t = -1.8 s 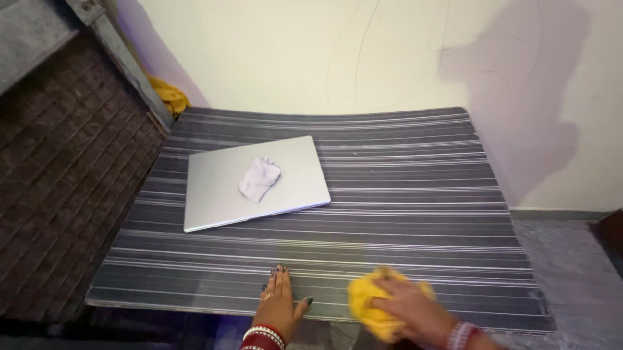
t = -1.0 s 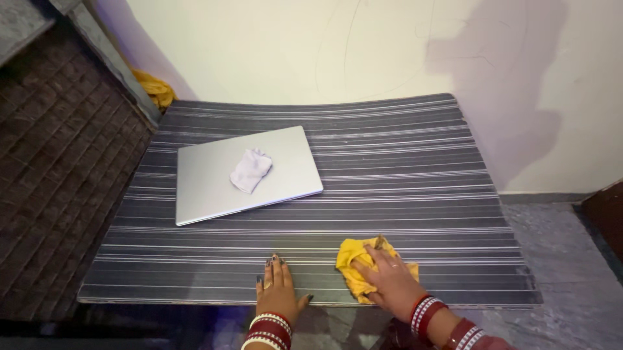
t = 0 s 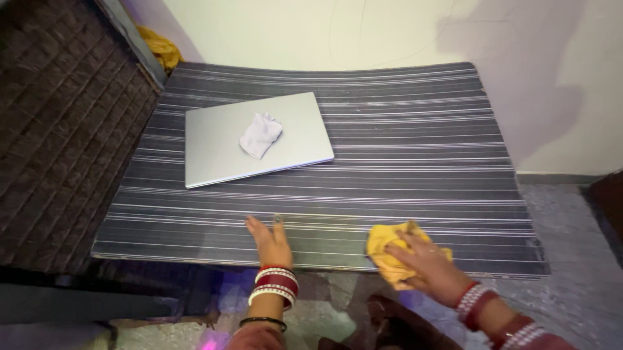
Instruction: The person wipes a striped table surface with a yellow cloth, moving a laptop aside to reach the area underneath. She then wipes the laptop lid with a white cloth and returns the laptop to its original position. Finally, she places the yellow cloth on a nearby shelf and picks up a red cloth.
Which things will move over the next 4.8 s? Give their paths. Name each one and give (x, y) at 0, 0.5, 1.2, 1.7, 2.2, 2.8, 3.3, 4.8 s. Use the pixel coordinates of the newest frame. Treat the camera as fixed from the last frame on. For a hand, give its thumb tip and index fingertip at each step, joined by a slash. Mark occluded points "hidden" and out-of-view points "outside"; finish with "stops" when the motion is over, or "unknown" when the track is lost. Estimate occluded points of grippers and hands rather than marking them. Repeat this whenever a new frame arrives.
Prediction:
yellow cloth: (401, 253) (424, 232) (458, 216) (391, 210) (350, 201) (348, 184) (254, 222) (169, 219)
left hand: (277, 217)/(249, 214) (264, 216)/(238, 207) (290, 261)/(264, 223) (281, 263)/(258, 222) (276, 249)/(249, 223) (257, 222)/(218, 206) (251, 247)/(233, 217) (183, 224)/(153, 205)
right hand: (403, 282)/(384, 244) (405, 254)/(409, 217) (445, 240)/(448, 205) (388, 231)/(373, 201) (349, 221)/(337, 195) (342, 205)/(336, 175) (259, 236)/(244, 211) (252, 247)/(216, 220)

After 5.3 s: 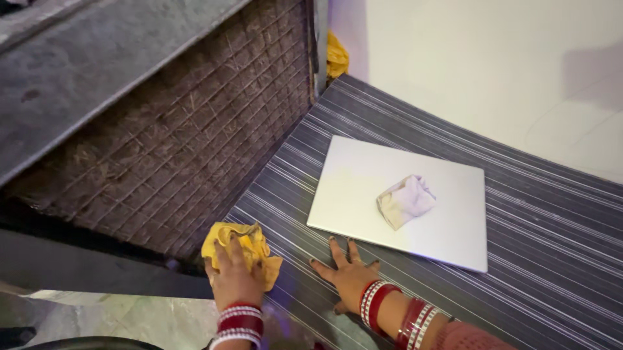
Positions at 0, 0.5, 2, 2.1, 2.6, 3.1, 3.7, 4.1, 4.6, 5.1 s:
yellow cloth: (238, 254) (253, 270) (403, 295) (382, 282) (418, 256) (454, 196) stops
small white cloth: (406, 200) (406, 200) (406, 200) (406, 200) (411, 193) (421, 205) (619, 317) (614, 316) outside outside
left hand: (257, 262)/(231, 235) (271, 270)/(245, 243) (374, 290)/(366, 249) (352, 279)/(342, 240) (361, 252)/(330, 206) (374, 214)/(351, 169) (412, 215)/(398, 171) (420, 211)/(408, 170) (363, 181)/(339, 147) (347, 170)/(320, 151)
right hand: (338, 318)/(310, 261) (338, 317)/(311, 261) (444, 296)/(436, 281) (450, 296)/(440, 278) (425, 218)/(420, 190) (424, 211)/(429, 199) (621, 318)/outside (612, 315)/outside (483, 242)/(501, 235) (464, 228)/(464, 239)

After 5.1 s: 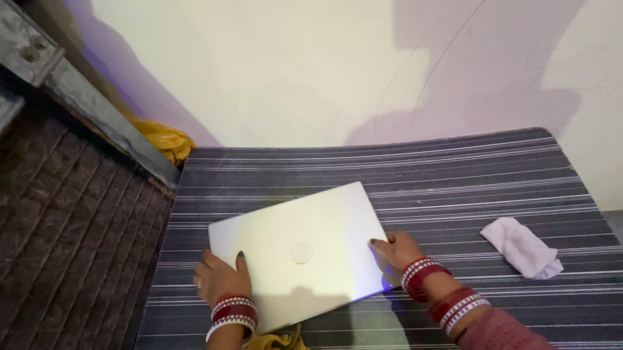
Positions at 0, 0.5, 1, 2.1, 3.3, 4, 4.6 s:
silver HP laptop: (301, 254) (308, 264) (322, 258) (435, 259) (420, 257) (522, 274) (520, 281)
small white cloth: (522, 248) (522, 248) (522, 248) (522, 248) (528, 242) (605, 290) (597, 302)
left hand: (241, 256)/(203, 254) (252, 250)/(216, 248) (265, 241)/(230, 238) (397, 267)/(385, 271) (386, 272)/(378, 269) (474, 278)/(461, 275) (470, 281)/(461, 281)
right hand: (373, 242)/(381, 248) (372, 248)/(374, 254) (399, 251)/(386, 263) (498, 312)/(477, 308) (530, 248)/(531, 224) (602, 297)/(609, 274) (594, 309)/(602, 289)

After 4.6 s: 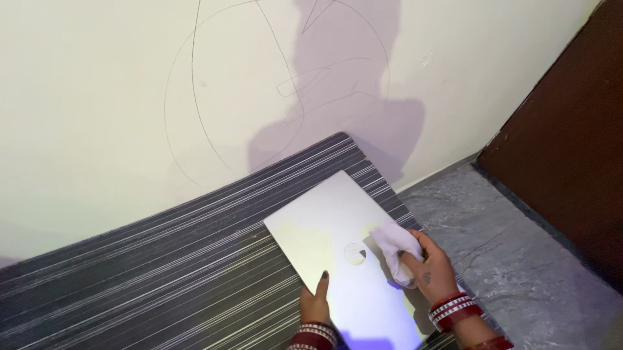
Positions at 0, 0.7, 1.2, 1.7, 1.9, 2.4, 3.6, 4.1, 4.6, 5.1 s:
yellow cloth: hidden hidden hidden hidden hidden hidden outside outside (165, 343) (209, 255)
silver HP laptop: (354, 256) (354, 256) (354, 254) (354, 254) (354, 254) (352, 257) (357, 224) stops
small white cloth: (397, 251) (399, 255) (382, 258) (349, 246) (347, 235) stops
left hand: (325, 273)/(324, 273) (331, 275)/(319, 303) (359, 252)/(342, 251) (336, 226)/(317, 217) (345, 232)/(310, 209) (310, 220)/(269, 208) outside outside (184, 337)/(173, 304) (227, 256)/(223, 222)
right hand: (402, 255)/(406, 235) (403, 256)/(411, 237) (387, 263)/(389, 240) (410, 270)/(420, 246) (409, 281)/(421, 251) (415, 299)/(435, 265) outside/(233, 332) (286, 313)/(267, 277) (320, 247)/(313, 217) (338, 236)/(329, 188)

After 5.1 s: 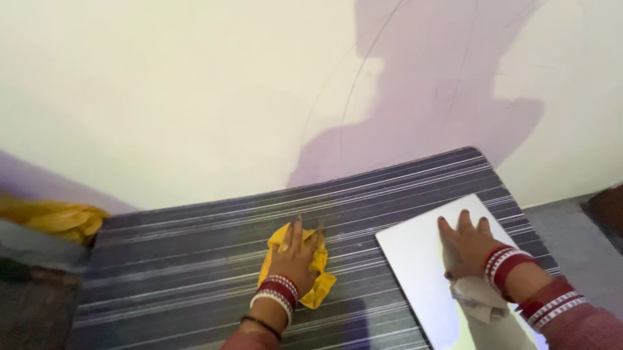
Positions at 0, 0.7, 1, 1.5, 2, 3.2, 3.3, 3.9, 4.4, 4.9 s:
yellow cloth: (297, 264) (396, 195) (454, 181) (371, 196) (230, 250) outside outside outside (114, 265) (236, 242)
left hand: (315, 270)/(314, 231) (388, 208)/(404, 181) (446, 199)/(471, 175) (376, 219)/(384, 189) (246, 264)/(236, 232) outside outside outside/(138, 335) (140, 268)/(119, 238) (257, 280)/(248, 226)
right hand: (445, 281)/(438, 220) (444, 282)/(431, 224) (442, 262)/(433, 227) (442, 264)/(436, 216) (453, 283)/(438, 215) outside/(312, 309) outside/(308, 307) (325, 341)/(293, 281) (325, 301)/(297, 274) (324, 328)/(294, 272)

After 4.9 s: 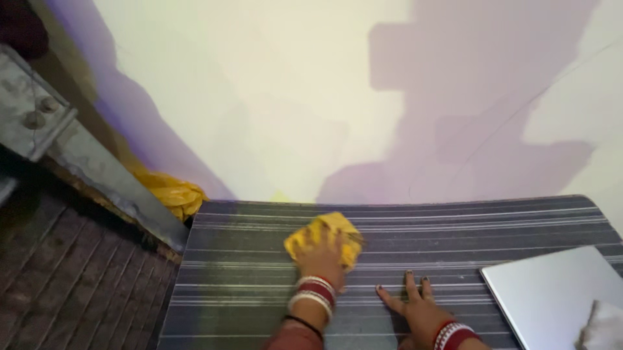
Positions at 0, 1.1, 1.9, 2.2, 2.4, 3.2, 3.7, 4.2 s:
yellow cloth: (325, 245) outside outside outside outside outside outside outside
left hand: (341, 287)/(338, 232) outside outside outside outside outside outside outside
right hand: outside/(376, 288) outside/(400, 340) outside outside outside outside outside outside

